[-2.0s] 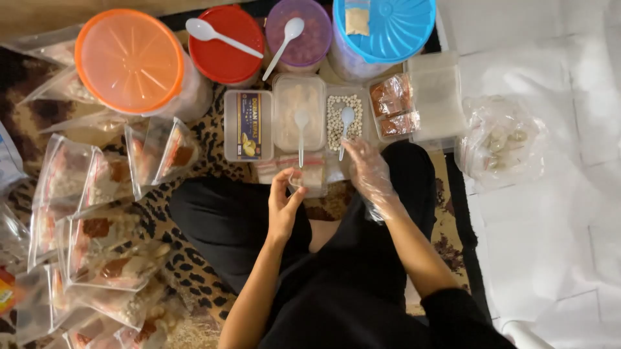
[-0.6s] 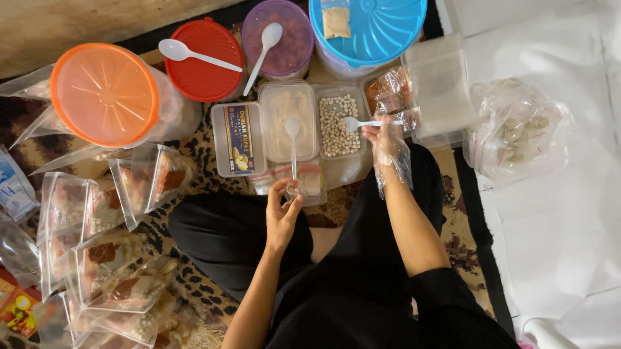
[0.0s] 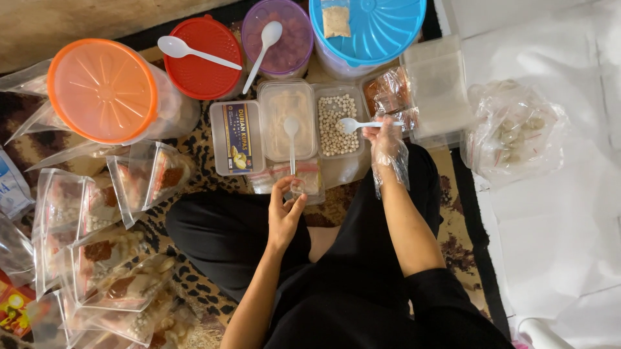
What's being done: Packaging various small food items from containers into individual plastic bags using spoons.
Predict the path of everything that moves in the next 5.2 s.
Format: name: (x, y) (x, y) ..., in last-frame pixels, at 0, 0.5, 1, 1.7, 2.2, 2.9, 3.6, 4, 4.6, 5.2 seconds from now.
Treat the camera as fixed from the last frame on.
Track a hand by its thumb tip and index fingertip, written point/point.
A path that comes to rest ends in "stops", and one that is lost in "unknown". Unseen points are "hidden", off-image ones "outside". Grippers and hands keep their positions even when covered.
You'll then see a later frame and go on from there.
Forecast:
small white plastic spoon: (364, 125) (372, 141) (343, 173) (351, 130) (366, 134) (339, 133) stops
small zip bag of white balls: (296, 190) (305, 174) (317, 171) (292, 169) (299, 175) (302, 171) (298, 192) (287, 216) (283, 220) (286, 215)
left hand: (305, 195)/(294, 178) (318, 177)/(308, 158) (331, 172)/(321, 150) (304, 176)/(290, 157) (314, 175)/(300, 154) (316, 174)/(303, 153) (313, 201)/(297, 175) (299, 222)/(295, 206) (295, 220)/(298, 208) (300, 214)/(284, 193)
right hand: (391, 118)/(381, 118) (408, 134)/(396, 135) (347, 177)/(343, 177) (371, 123)/(362, 123) (396, 129)/(386, 129) (334, 159)/(332, 153) (306, 192)/(307, 192) (288, 217)/(289, 217) (288, 218)/(288, 220) (283, 229)/(279, 218)

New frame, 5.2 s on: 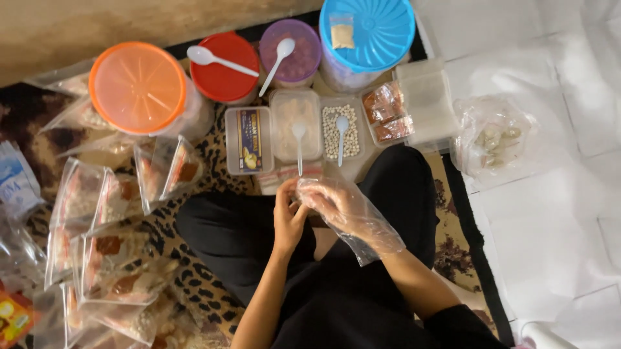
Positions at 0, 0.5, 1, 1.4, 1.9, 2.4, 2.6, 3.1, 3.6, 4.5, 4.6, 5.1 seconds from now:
small white plastic spoon: (342, 136) (342, 136) (362, 125) (360, 130) (376, 131) (369, 119) (356, 132) (366, 131) (351, 146) (335, 130) stops
small zip bag of white balls: (301, 193) (293, 176) (297, 178) (302, 175) (319, 155) (313, 154) (309, 151) (310, 158) (316, 155) (311, 169) (308, 180) (300, 212)
left hand: (312, 199)/(296, 179) (299, 184)/(287, 168) (305, 181)/(292, 167) (311, 180)/(297, 163) (333, 157)/(321, 139) (330, 155)/(315, 136) (324, 155)/(308, 137) (325, 160)/(310, 142) (331, 159)/(315, 140) (324, 177)/(306, 154) (320, 185)/(315, 175) (302, 206)/(302, 203)
right hand: (302, 197)/(298, 189) (347, 168)/(335, 146) (365, 124)/(359, 120) (385, 123)/(377, 123) (408, 118)/(399, 120) (386, 115)/(376, 118) (368, 122)/(360, 127) (394, 123)/(384, 125) (361, 150)/(356, 152) (317, 167)/(322, 165) (311, 175)/(317, 175) (298, 209)/(302, 209)

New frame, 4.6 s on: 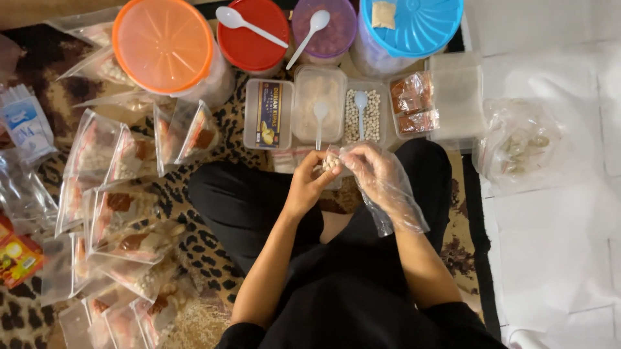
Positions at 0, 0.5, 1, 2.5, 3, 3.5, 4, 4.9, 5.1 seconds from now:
small zip bag of white balls: (331, 161) (324, 187) (331, 195) (326, 203) (326, 208) (323, 192) (378, 88) (384, 8) (383, 9)
left hand: (342, 168)/(338, 157) (322, 187)/(321, 184) (324, 193)/(323, 186) (322, 198)/(321, 195) (322, 195)/(320, 196) (327, 204)/(321, 197) (314, 187)/(309, 174) (301, 173)/(303, 166) (301, 175)/(302, 168)
right hand: (337, 157)/(342, 158) (320, 190)/(324, 190) (327, 189)/(330, 189) (326, 199)/(327, 200) (327, 199)/(332, 200) (320, 199)/(328, 191) (384, 69)/(386, 68) outside (344, 98)/(360, 95)

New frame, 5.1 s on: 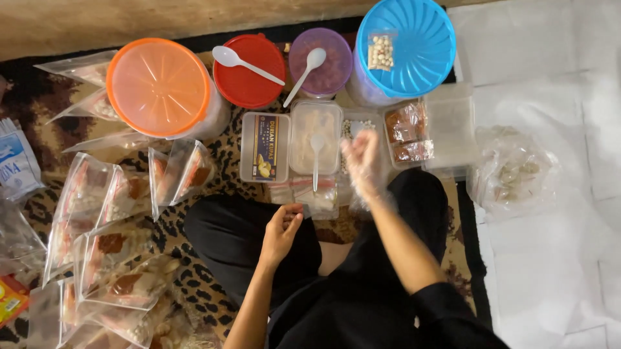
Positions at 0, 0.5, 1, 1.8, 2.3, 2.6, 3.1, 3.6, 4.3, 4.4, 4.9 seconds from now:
small clear zip bag with red seal: hidden hidden hidden hidden (458, 63) (421, 158) (329, 225) (325, 246) (316, 250) stops
left hand: (300, 214)/(300, 206) (299, 223)/(300, 214) (304, 214)/(305, 206) (317, 210)/(319, 204) (319, 208)/(320, 201) (344, 208)/(344, 200) (332, 233)/(324, 221) (326, 254)/(328, 245) (317, 254)/(319, 247) stops
right hand: (343, 140)/(358, 136) (360, 175)/(372, 162) (385, 172)/(385, 160) (422, 77)/(420, 88) (482, 77)/(484, 75) (456, 161)/(451, 157) (343, 236)/(347, 225) (334, 242)/(333, 236) (319, 254)/(322, 247) (320, 255)/(322, 247) (317, 258)/(316, 257)

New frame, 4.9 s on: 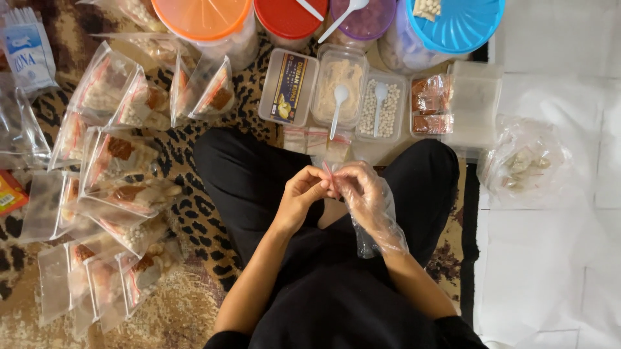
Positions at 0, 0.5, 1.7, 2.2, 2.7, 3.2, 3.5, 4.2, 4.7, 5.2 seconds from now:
small clear zip bag with red seal: (329, 175) (331, 175) (322, 158) (292, 129) (300, 121) (299, 123) stops
long white plastic spoon: (343, 16) (343, 16) (343, 16) (343, 16) (369, 58) (443, 13) (460, 44) (389, 17) outside (379, 11)
round translucent purple lid: (363, 14) (363, 14) (363, 14) (363, 14) outside outside outside stops
left hand: (329, 182)/(330, 178) (318, 185)/(317, 184) (331, 184)/(324, 143) (303, 138)/(296, 116) (307, 129)/(306, 110) stops
right hand: (336, 176)/(334, 175) (348, 173)/(354, 183) (324, 164)/(324, 160) (358, 39)/(336, 4) (385, 12)/(374, 21) outside (446, 39)/(461, 8) outside outside/(357, 5) outside

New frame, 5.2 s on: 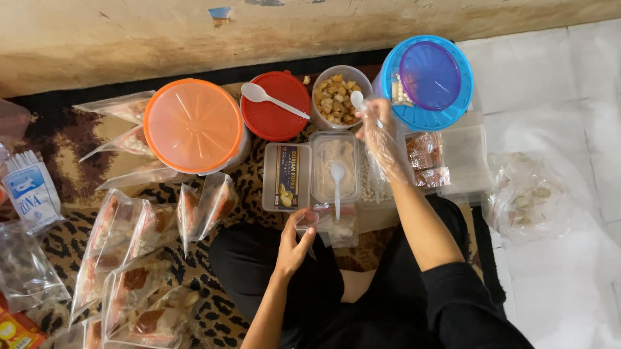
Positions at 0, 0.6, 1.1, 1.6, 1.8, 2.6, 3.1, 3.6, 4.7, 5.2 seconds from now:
small clear zip bag with red seal: (307, 223) (306, 223) (298, 208) (309, 165) (314, 166) (326, 191) (314, 189) (297, 198) (300, 194) (308, 194)
long white plastic spoon: (365, 111) (357, 118) (352, 120) (369, 127) (367, 149) (363, 192) (384, 145) (339, 93) (353, 110) (359, 176)
left hand: (315, 227)/(311, 208) (315, 229)/(311, 209) (295, 202)/(299, 190) (328, 175)/(303, 152) (335, 174)/(310, 152) (302, 194)/(321, 190) (288, 193)/(306, 187) (272, 205)/(286, 204) (275, 203)/(289, 202) (283, 205)/(299, 202)
right hand: (365, 108)/(363, 106) (360, 111)/(359, 113) (366, 116)/(359, 118) (390, 121)/(378, 123) (387, 134)/(377, 139) (364, 186)/(360, 188) (408, 147)/(389, 142) (345, 86)/(337, 86) (377, 115)/(365, 106) (382, 172)/(365, 170)

